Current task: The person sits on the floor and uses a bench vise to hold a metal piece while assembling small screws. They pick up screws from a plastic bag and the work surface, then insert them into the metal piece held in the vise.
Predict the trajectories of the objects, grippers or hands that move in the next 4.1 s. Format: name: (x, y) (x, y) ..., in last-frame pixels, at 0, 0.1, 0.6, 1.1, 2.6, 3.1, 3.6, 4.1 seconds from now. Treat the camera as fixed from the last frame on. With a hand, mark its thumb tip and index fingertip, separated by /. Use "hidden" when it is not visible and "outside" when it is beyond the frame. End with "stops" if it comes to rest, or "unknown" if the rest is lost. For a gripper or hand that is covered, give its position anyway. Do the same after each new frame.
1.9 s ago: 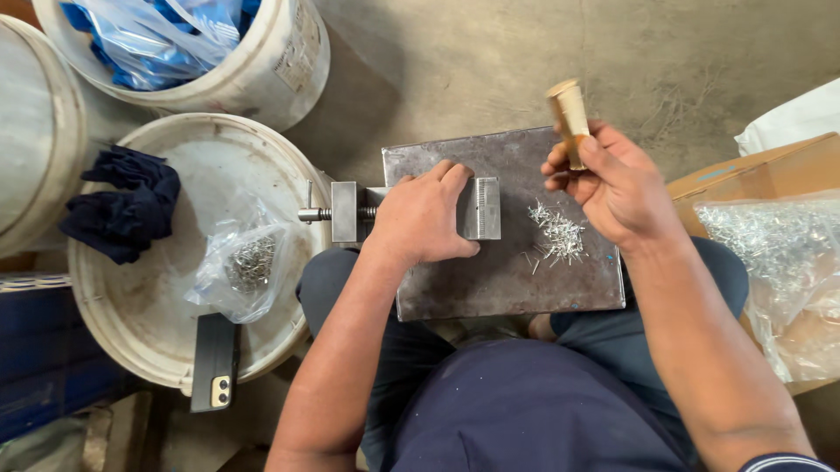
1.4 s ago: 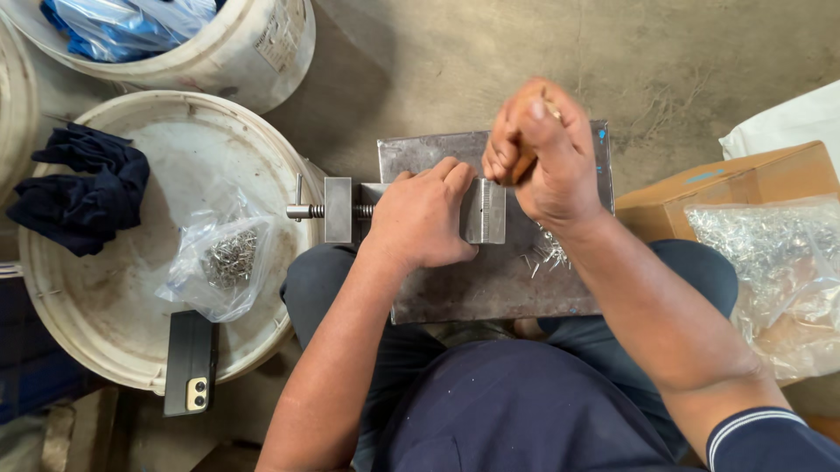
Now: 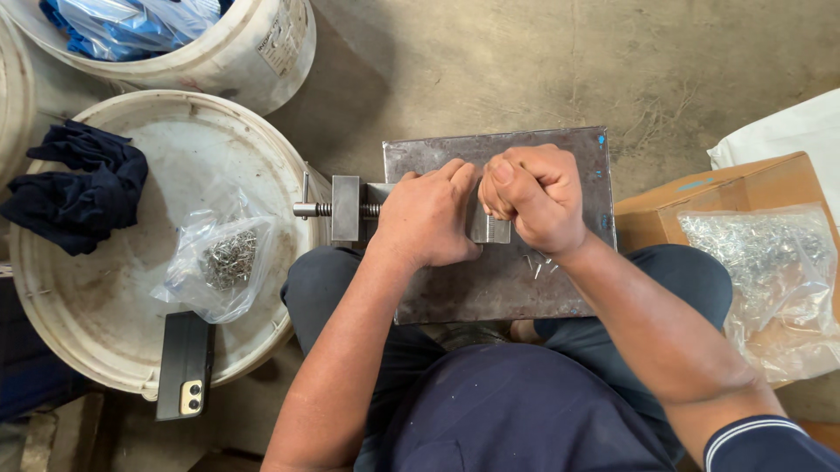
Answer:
brass rod tool: (514, 186) (506, 187) (508, 212) (510, 228) (602, 195) (529, 198) hidden hidden
left hand: (471, 245)/(471, 184) (473, 243)/(472, 185) (473, 247)/(473, 186) (476, 251)/(475, 184) (485, 258)/(481, 189) stops
right hand: (501, 160)/(518, 203) (489, 165)/(504, 206) (494, 200)/(513, 238) (497, 216)/(512, 251) (639, 148)/(610, 190) (523, 173)/(524, 211) (504, 191)/(507, 219) (513, 190)/(518, 218)

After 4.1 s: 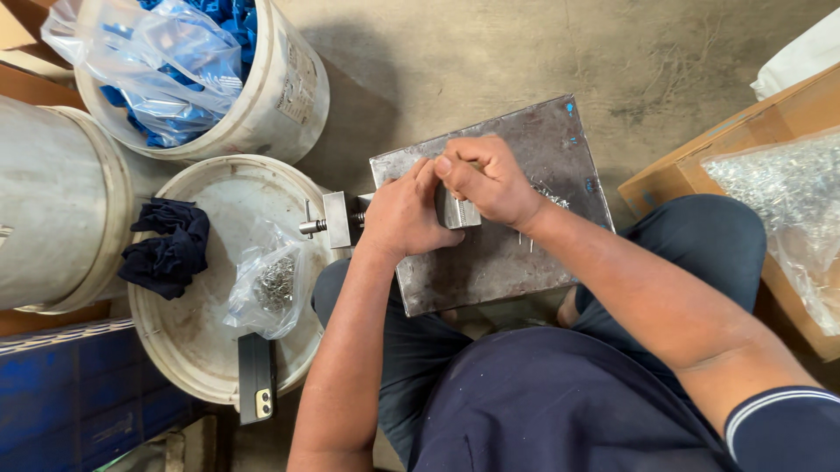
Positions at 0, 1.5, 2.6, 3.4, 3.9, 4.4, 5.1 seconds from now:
brass rod tool: hidden (562, 145) (455, 160) stops
steel bench vise: (399, 212) (413, 193) (405, 206) (399, 215) (400, 215) (404, 208) (386, 206)
left hand: (459, 236)/(444, 173) (450, 165)/(452, 110) (304, 192)/(306, 185) (313, 197)/(325, 211) (308, 194)/(325, 226) (326, 193)/(330, 205) (311, 231)/(287, 220)
right hand: (438, 163)/(457, 188) (523, 148)/(539, 139) (441, 146)/(426, 125) (409, 245)/(381, 177) (411, 243)/(384, 180) (413, 240)/(385, 175) (402, 245)/(380, 160)

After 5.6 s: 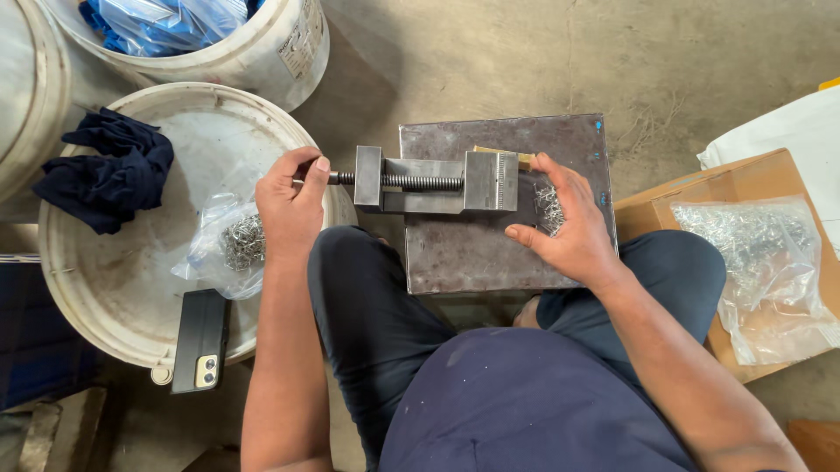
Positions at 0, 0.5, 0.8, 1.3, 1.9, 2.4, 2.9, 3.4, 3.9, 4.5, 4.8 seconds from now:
handful of bent metal pins: (500, 178) (500, 178) (500, 178) (500, 178) (495, 188) (490, 244) (490, 249) (490, 246) (492, 252) (254, 262) hidden
left hand: (323, 161)/(321, 156) (321, 154)/(339, 167) (328, 137)/(338, 180) (344, 198)/(361, 203) (447, 203)/(510, 230) (448, 202)/(513, 220) (453, 206)/(507, 231) (453, 202)/(509, 228) (466, 213)/(511, 235) (237, 247)/(244, 240) (233, 231)/(254, 224)
right hand: (510, 233)/(540, 157) (519, 243)/(547, 176) (523, 249)/(548, 184) (517, 240)/(540, 163) (498, 253)/(498, 162) (497, 292)/(497, 204) (509, 255)/(498, 185) (529, 271)/(536, 209) (606, 276)/(610, 240) (605, 249)/(606, 231) (593, 251)/(594, 232)

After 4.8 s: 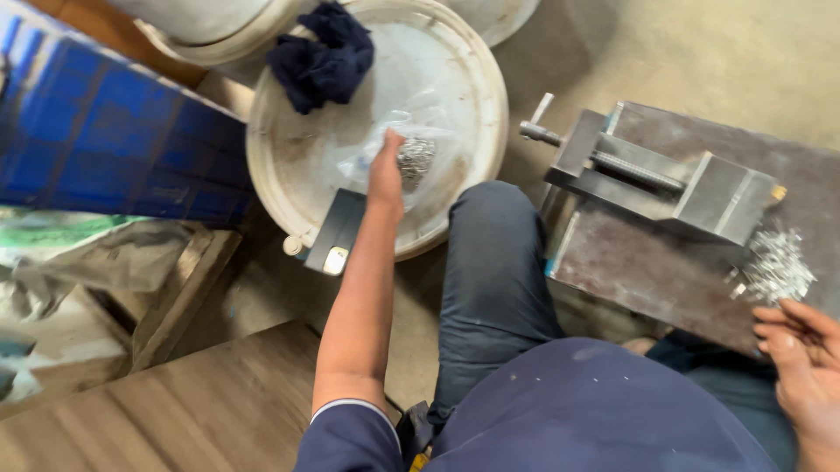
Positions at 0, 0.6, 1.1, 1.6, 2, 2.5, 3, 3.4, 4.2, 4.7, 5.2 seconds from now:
steel bench vise: (659, 181) (659, 181) (659, 181) (659, 181) (659, 181) (659, 181) (659, 181) (659, 181) (653, 174) (631, 176) (623, 178)
small metal pin: hidden hidden (714, 296) (705, 304) (673, 296) (727, 212) (716, 202) (727, 199) stops
left hand: (385, 135)/(401, 137) (576, 226)/(581, 239) (665, 282)/(649, 286) (675, 293)/(677, 279) (681, 298)/(674, 305) (675, 293)/(681, 279) (668, 291)/(672, 281) (512, 142)/(505, 129) (507, 133)/(516, 135) (509, 144)/(503, 118) (510, 139)/(510, 122)
right hand: (768, 318)/(779, 298) (736, 304)/(738, 293) (720, 299)/(728, 290) (720, 298)/(732, 298) (689, 298)/(690, 287) (750, 220)/(757, 215) (736, 210)/(739, 202) (748, 315)/(752, 302) (716, 304)/(725, 293) stops

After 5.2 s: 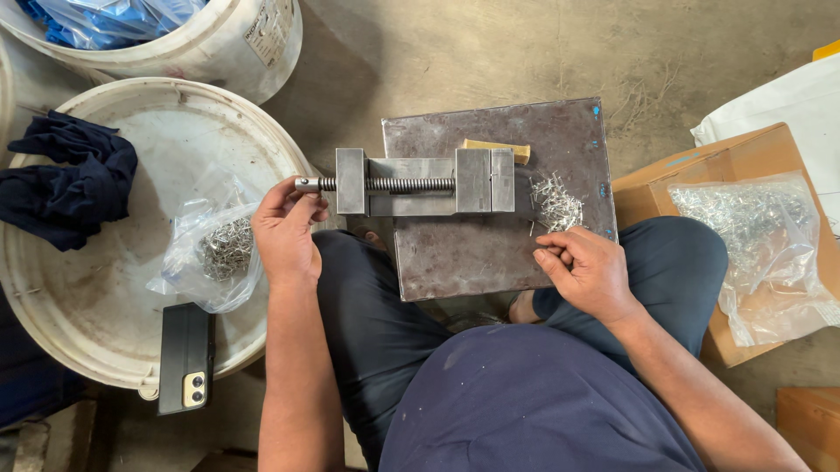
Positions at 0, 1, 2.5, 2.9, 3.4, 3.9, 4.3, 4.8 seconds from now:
small metal pin: hidden hidden hidden (535, 237) (514, 253) (497, 180) (499, 173) (490, 176)
left hand: (313, 191)/(305, 176) (311, 194)/(302, 170) (497, 257)/(489, 244) (514, 254)/(505, 244) (501, 238)/(508, 263) (504, 253)/(514, 255) (498, 250)/(509, 245) (506, 254)/(510, 240)
right hand: (539, 252)/(542, 239) (540, 252)/(544, 240) (539, 241)/(540, 234) (534, 244)/(549, 243) (517, 263)/(522, 250) (507, 179)/(514, 175) (515, 181)/(510, 170) (555, 243)/(559, 227)

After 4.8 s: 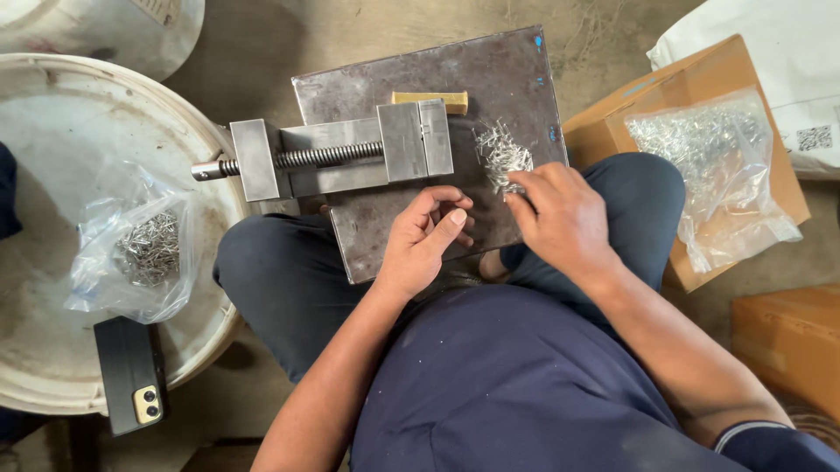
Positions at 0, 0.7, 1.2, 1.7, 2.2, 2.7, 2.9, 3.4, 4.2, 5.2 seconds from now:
small metal pin: (507, 194) (494, 200) (483, 199) (476, 174) (446, 123) (442, 123) (442, 123) (442, 123) (442, 123) hidden
small metal pin: hidden hidden hidden hidden (435, 220) (430, 230) (429, 223) (460, 188) (457, 214) (438, 128)
left hand: (458, 215)/(463, 199) (493, 217)/(482, 189) (471, 208)/(475, 192) (450, 196)/(460, 199) (401, 179)/(444, 191) (377, 189)/(443, 192) (386, 190)/(440, 184) (404, 181)/(443, 185) (445, 208)/(454, 228) (432, 196)/(450, 200)
right hand: (511, 197)/(514, 179) (506, 188)/(505, 174) (497, 197)/(497, 181) (477, 179)/(477, 172) (444, 125)/(444, 117) (437, 235)/(434, 222) (433, 233)/(430, 225) (464, 194)/(462, 185) (463, 224)/(463, 204) (450, 131)/(446, 119)

